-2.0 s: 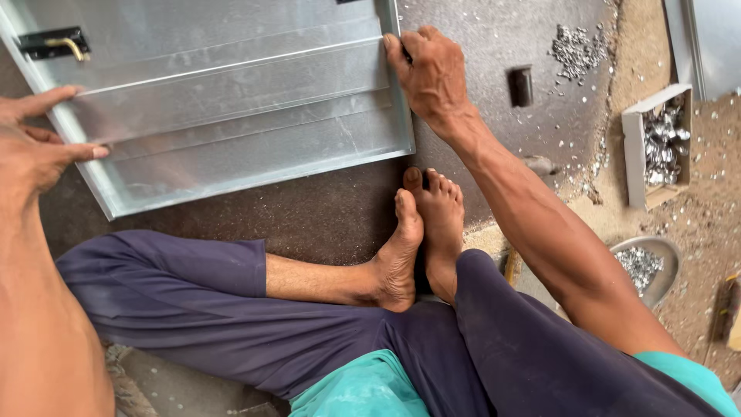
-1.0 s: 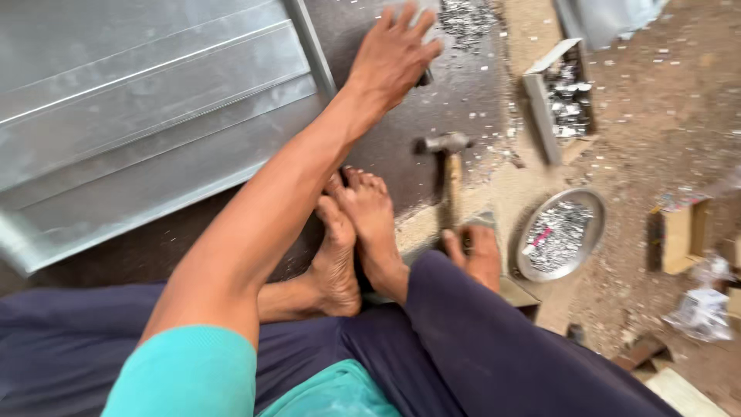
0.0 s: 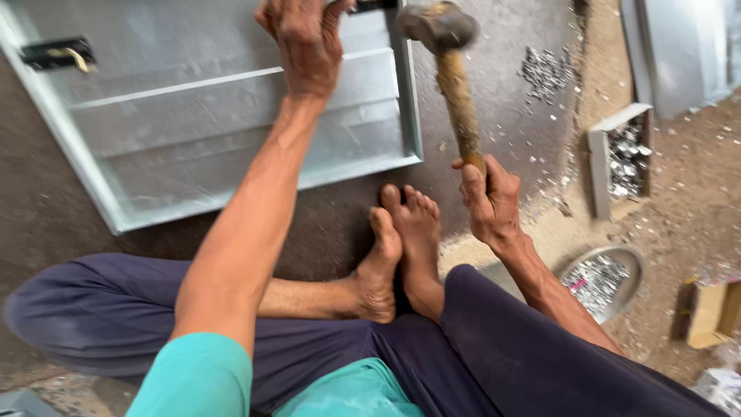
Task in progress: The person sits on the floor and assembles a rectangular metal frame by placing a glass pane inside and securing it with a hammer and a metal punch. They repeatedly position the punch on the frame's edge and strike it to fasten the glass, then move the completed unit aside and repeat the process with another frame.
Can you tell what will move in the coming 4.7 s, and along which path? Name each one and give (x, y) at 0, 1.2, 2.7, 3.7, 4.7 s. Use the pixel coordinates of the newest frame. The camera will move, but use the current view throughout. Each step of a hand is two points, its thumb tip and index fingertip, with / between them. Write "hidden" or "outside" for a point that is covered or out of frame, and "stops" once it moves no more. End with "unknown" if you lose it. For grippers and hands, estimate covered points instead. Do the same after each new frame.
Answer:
galvanized metal tray frame with two latches: (214, 81) (214, 81) (199, 90) (234, 74) (234, 74)
wooden-handled ball-peen hammer: (455, 87) (493, 29) (487, 117) (492, 158) (685, 227)
short steel punch: hidden outside (58, 159) hidden (410, 76)
ribbed sheet metal strip: (226, 104) (226, 104) (224, 100) (256, 101) (256, 101)
left hand: (353, 8)/outside outside (104, 175)/(65, 131) (121, 133)/(93, 100) (407, 88)/(414, 74)
right hand: (465, 168)/(460, 175) (489, 134)/(475, 136) (429, 83)/(420, 73) (485, 176)/(518, 156) (580, 227)/(550, 222)

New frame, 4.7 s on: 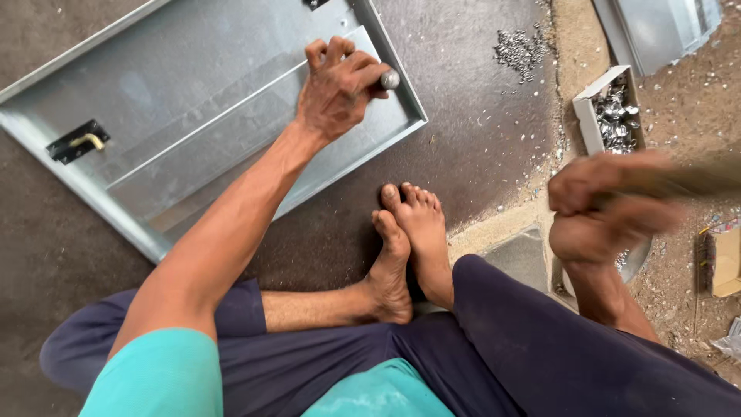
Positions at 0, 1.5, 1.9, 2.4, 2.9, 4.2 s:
galvanized metal tray frame with two latches: (214, 104) (158, 88) (164, 108) (197, 99) stops
wooden-handled ball-peen hammer: (683, 180) (486, 124) (486, 124) (486, 124) (491, 114) (686, 148)
short steel punch: (386, 80) (301, 161) (320, 150) (356, 135) (357, 33) (322, 13)
ribbed sheet metal strip: (237, 133) (187, 121) (193, 121) (228, 109) (213, 121) (213, 121)
left hand: (386, 91)/(390, 76) (307, 162)/(296, 158) (323, 156)/(310, 150) (364, 141)/(349, 133) (369, 48)/(354, 19) (338, 11)/(324, 8)
right hand: (580, 198)/(549, 197) (376, 97)/(378, 80) (361, 73)/(364, 67) (385, 78)/(390, 69) (501, 153)/(523, 147) (576, 148)/(543, 161)

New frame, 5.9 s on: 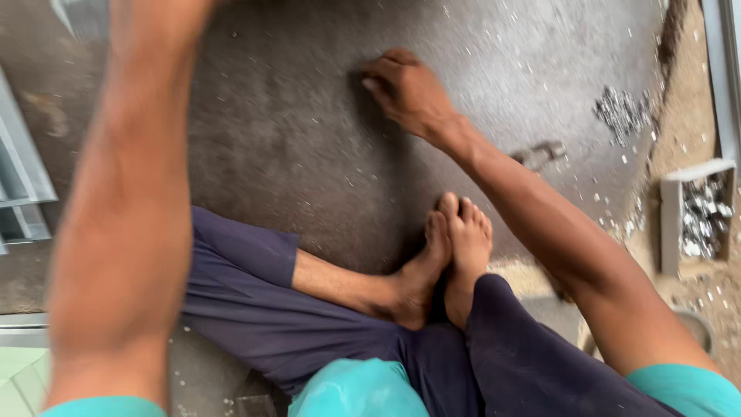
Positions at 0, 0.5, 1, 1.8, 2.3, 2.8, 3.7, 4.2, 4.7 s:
galvanized metal tray frame with two latches: hidden hidden hidden (338, 42) (357, 51) (357, 51) (357, 51) (357, 51) outside
wooden-handled ball-peen hammer: (537, 162) (537, 162) (537, 162) (537, 162) (551, 202) (467, 122) (674, 106) (557, 189) (554, 190)
short steel punch: hidden hidden hidden (329, 30) (364, 109) (404, 37) (373, 10) (390, 53) (368, 90)
ribbed sheet metal strip: hidden hidden hidden (368, 28) (342, 34) stops
right hand: (369, 83)/(364, 66) (239, 40)/(242, 33) (310, 180)/(300, 181) (435, 106)/(436, 90) (556, 247)/(576, 246) (498, 197)/(492, 203) (602, 161)/(572, 166) (555, 243)/(560, 260) (518, 84)/(512, 71)

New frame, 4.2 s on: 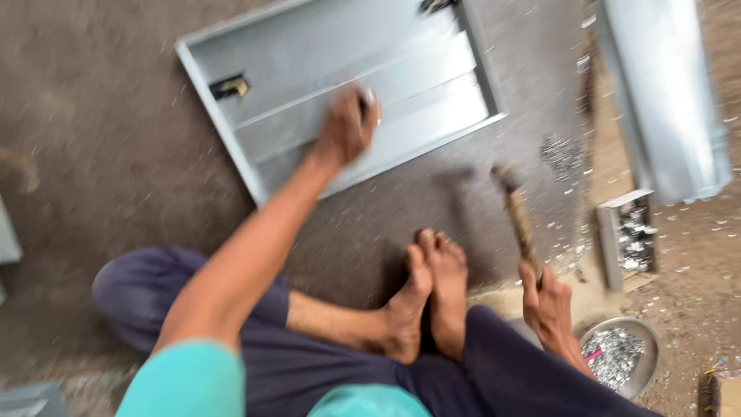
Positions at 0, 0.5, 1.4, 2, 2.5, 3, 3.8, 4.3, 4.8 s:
galvanized metal tray frame with two latches: (342, 93) (387, 49) (277, 125) (277, 129) (303, 128) stops
wooden-handled ball-peen hammer: (519, 217) (520, 217) (520, 217) (520, 217) (520, 217) (532, 202) (494, 124) (483, 130) (552, 192)
short steel punch: (365, 102) (346, 134) (313, 192) (311, 204) (339, 191) (421, 74) (433, 89) (399, 52) (416, 202)
ribbed sheet metal strip: (359, 95) (359, 95) (359, 95) (294, 123) (315, 122) stops
left hand: (378, 105)/(370, 107) outside (346, 221)/(317, 197) (331, 227)/(313, 205) (357, 203)/(340, 190) (428, 77)/(420, 70) (441, 82)/(438, 69) (414, 53)/(403, 35) (424, 214)/(414, 203)
right hand: (522, 265)/(528, 281) (483, 129)/(476, 118) (552, 116)/(550, 116) (415, 110)/(423, 115) (457, 132)/(465, 131) (536, 258)/(533, 259) (520, 186)/(506, 211) (483, 196)/(479, 221) (548, 208)/(553, 200)

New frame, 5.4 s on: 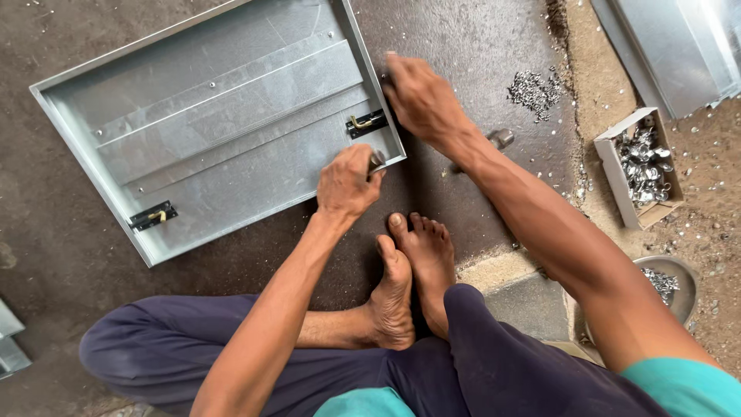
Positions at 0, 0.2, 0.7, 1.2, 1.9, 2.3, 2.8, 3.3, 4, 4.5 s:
galvanized metal tray frame with two latches: (226, 125) (252, 118) (246, 113) (246, 113) (246, 113) (246, 113) (260, 97) (227, 110) (297, 134) (297, 134)
wooden-handled ball-peen hammer: (496, 145) (496, 145) (513, 169) (451, 119) (584, 115) (486, 188) (459, 215) (459, 215) (489, 195) (352, 137)
short steel punch: (375, 161) (412, 145) (372, 29) (396, 63) (359, 27) (325, 59) (287, 165) (217, 90) (311, 154) (311, 155)
ribbed sheet metal strip: (229, 116) (260, 107) (257, 109) (257, 109) (257, 109) (257, 109) (273, 79) (277, 90) (281, 100) (281, 100)
left hand: (384, 168)/(371, 160) (409, 155)/(398, 147) (381, 43)/(371, 32) (398, 74)/(396, 58) (374, 33)/(359, 15) (334, 72)/(326, 71) (288, 171)/(282, 168) (258, 137)/(221, 121) (332, 172)/(307, 168) (327, 168)/(302, 166)
right hand: (395, 93)/(397, 62) (474, 138)/(486, 121) (538, 230)/(545, 237) (490, 207)/(485, 218) (570, 152)/(537, 155) (506, 233)/(512, 241) (543, 113)/(550, 115) (349, 119)/(337, 108) (515, 238)/(532, 241) (412, 178)/(422, 191)

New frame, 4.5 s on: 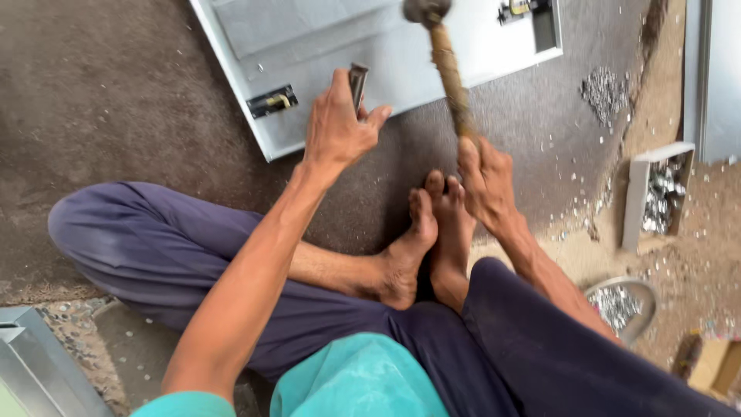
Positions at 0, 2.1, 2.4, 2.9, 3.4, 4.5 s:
galvanized metal tray frame with two latches: (370, 46) (370, 46) (370, 46) outside outside outside
wooden-handled ball-peen hammer: (448, 70) (497, 157) (505, 184) stops
short steel punch: (357, 86) hidden (439, 163) stops
ribbed sheet metal strip: (324, 17) (324, 17) (324, 17) outside outside outside
right hand: (466, 141)/(466, 159) (509, 204)/(513, 216) (510, 176)/(537, 148) outside (701, 76)/outside (409, 24)/outside

